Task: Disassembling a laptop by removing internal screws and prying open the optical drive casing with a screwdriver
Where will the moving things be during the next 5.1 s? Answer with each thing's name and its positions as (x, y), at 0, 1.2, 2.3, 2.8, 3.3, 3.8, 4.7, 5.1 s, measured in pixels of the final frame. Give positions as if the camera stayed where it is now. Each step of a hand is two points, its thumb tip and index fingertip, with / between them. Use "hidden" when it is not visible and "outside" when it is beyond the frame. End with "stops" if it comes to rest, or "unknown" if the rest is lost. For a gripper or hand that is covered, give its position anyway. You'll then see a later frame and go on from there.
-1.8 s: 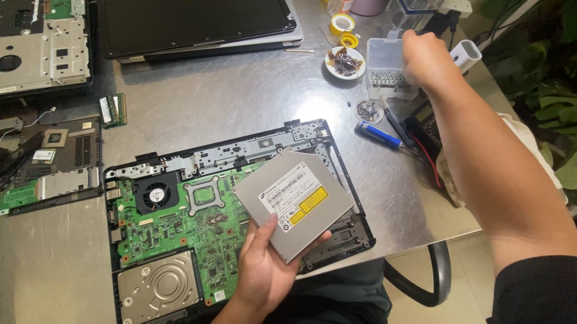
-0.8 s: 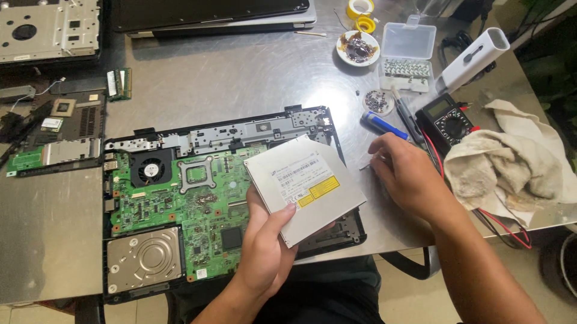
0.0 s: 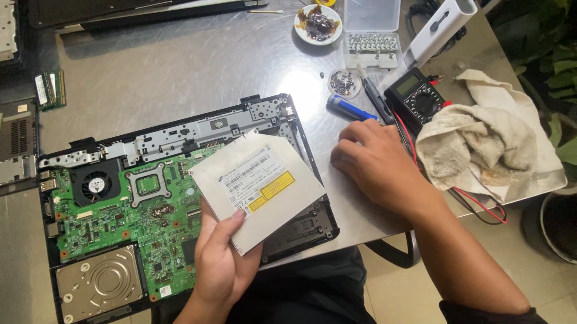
silver optical drive with yellow label: (258, 190) (257, 192) (275, 187) (322, 161) (335, 164) (309, 160) (304, 190) (285, 271)
open laptop base with green motherboard: (188, 209) (188, 209) (188, 209) (202, 202) (192, 207) (188, 198) (195, 196) (179, 215)
left hand: (242, 214)/(223, 172) (238, 218)/(220, 173) (259, 228)/(232, 185) (19, 253)/outside (19, 299)/outside (7, 306)/outside (30, 270)/(11, 248) outside
right hand: (334, 163)/(339, 160) (354, 145)/(346, 131) (319, 199)/(327, 158) (359, 163)/(354, 143) (359, 161)/(357, 142) (346, 166)/(347, 150) (336, 185)/(341, 169) (326, 295)/(338, 277)

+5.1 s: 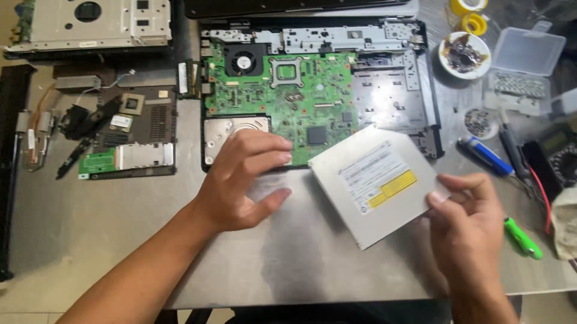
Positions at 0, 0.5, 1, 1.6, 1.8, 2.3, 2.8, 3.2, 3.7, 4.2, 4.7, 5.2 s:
silver optical drive with yellow label: (377, 184) (357, 226) (353, 232) stops
green-handled screwdriver: (518, 234) (518, 234) (518, 234) (513, 227) (491, 204) (419, 164) (408, 160) (397, 179) (389, 175) (394, 166) stops
left hand: (289, 189)/(286, 159) (321, 279)/(349, 222) (320, 270)/(341, 213) (326, 244)/(339, 213) (325, 243)/(339, 211) (326, 239)/(341, 201) stops
right hand: (433, 196)/(446, 185) (388, 260)/(411, 252) (417, 246)/(438, 216) (531, 235)/(545, 235) (530, 209)/(524, 193) (415, 177)/(431, 156) (402, 172)/(423, 154) (378, 182)/(379, 171) (377, 180)/(408, 163) (386, 181)/(417, 154) (391, 186)/(411, 170) (391, 183)/(417, 160)

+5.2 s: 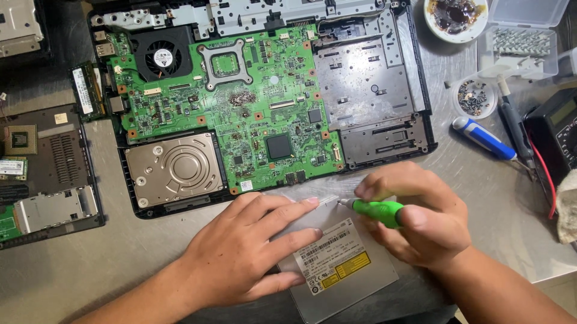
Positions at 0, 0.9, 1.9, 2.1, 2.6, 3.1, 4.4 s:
green-handled screwdriver: (374, 210) (377, 206) (377, 205) (378, 203) (372, 206) (380, 204) (396, 149)
right hand: (374, 221)/(408, 213) (372, 217)/(408, 212) (372, 212)/(410, 203) (388, 213)/(410, 192) (345, 211)/(377, 177) (343, 211)/(344, 192) (363, 193)/(366, 167)

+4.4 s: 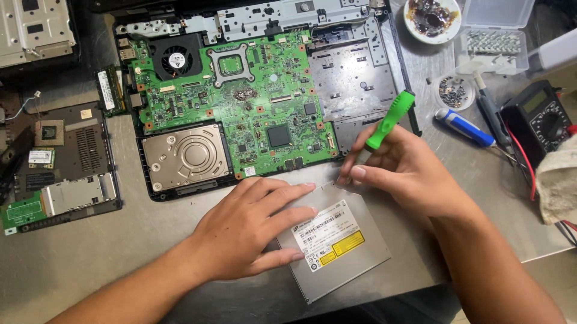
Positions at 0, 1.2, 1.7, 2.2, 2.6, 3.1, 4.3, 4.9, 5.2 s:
green-handled screwdriver: (382, 131) (461, 179) (465, 174) (452, 157) (452, 163) (472, 181) (365, 292) (332, 294) (333, 301)
left hand: (302, 256)/(311, 212) (301, 305)/(319, 247) (301, 293)/(318, 238) (303, 290)/(321, 237) (303, 298)/(321, 239) (300, 296)/(320, 237) (299, 271)/(319, 241) stops
right hand: (355, 172)/(357, 150) (400, 186)/(421, 175) (410, 182)/(425, 171) (399, 181)/(431, 176) (395, 179)/(427, 178) (403, 179)/(427, 179) (317, 292)/(329, 288) (306, 296)/(308, 286) (307, 299)/(308, 289)

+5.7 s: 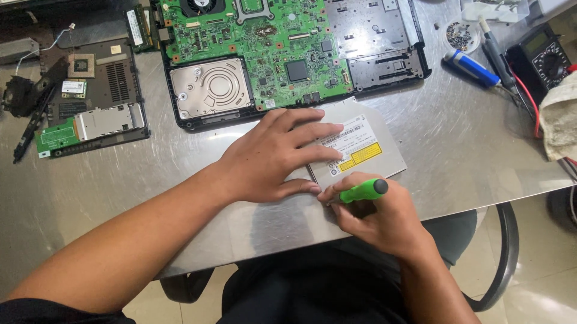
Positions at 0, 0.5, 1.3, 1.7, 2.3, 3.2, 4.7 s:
left hand: (320, 192)/(339, 157) (321, 191)/(340, 156) (320, 192)/(339, 157) (320, 193)/(339, 158) (321, 192)/(338, 157) (322, 193)/(339, 158) (295, 132)/(298, 67)
right hand: (335, 205)/(330, 198) (342, 205)/(347, 170) (337, 204)/(343, 175) (346, 202)/(345, 171) (337, 208)/(340, 186) stops

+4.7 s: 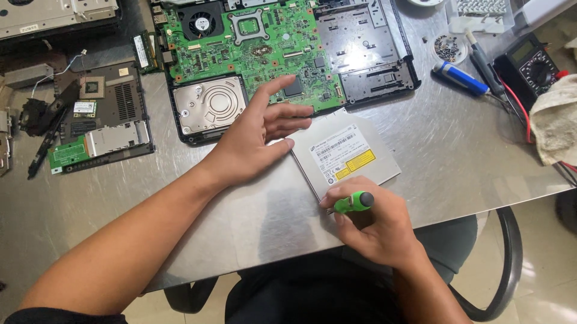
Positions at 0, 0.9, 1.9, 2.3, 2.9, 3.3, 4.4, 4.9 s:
silver optical drive with yellow label: (343, 158) (343, 158) (343, 158) (343, 158) (343, 158) (343, 158) (334, 163) (331, 164)
green-handled screwdriver: (350, 204) (369, 201) (492, 108) (470, 88) (448, 77) (480, 82) (467, 110) (457, 145)
left hand: (292, 143)/(293, 83) (292, 143)/(309, 106) (301, 155)/(325, 131) (304, 154)/(328, 131) (304, 156)/(326, 135) (312, 162)/(329, 130) (316, 216)/(330, 173) (320, 214)/(340, 156)
right hand: (337, 210)/(332, 194) (346, 210)/(361, 170) (466, 119)/(480, 97) (456, 103)/(458, 77) (435, 96)/(424, 106) (472, 101)/(421, 121) (405, 121)/(420, 119) (401, 128)/(417, 134)

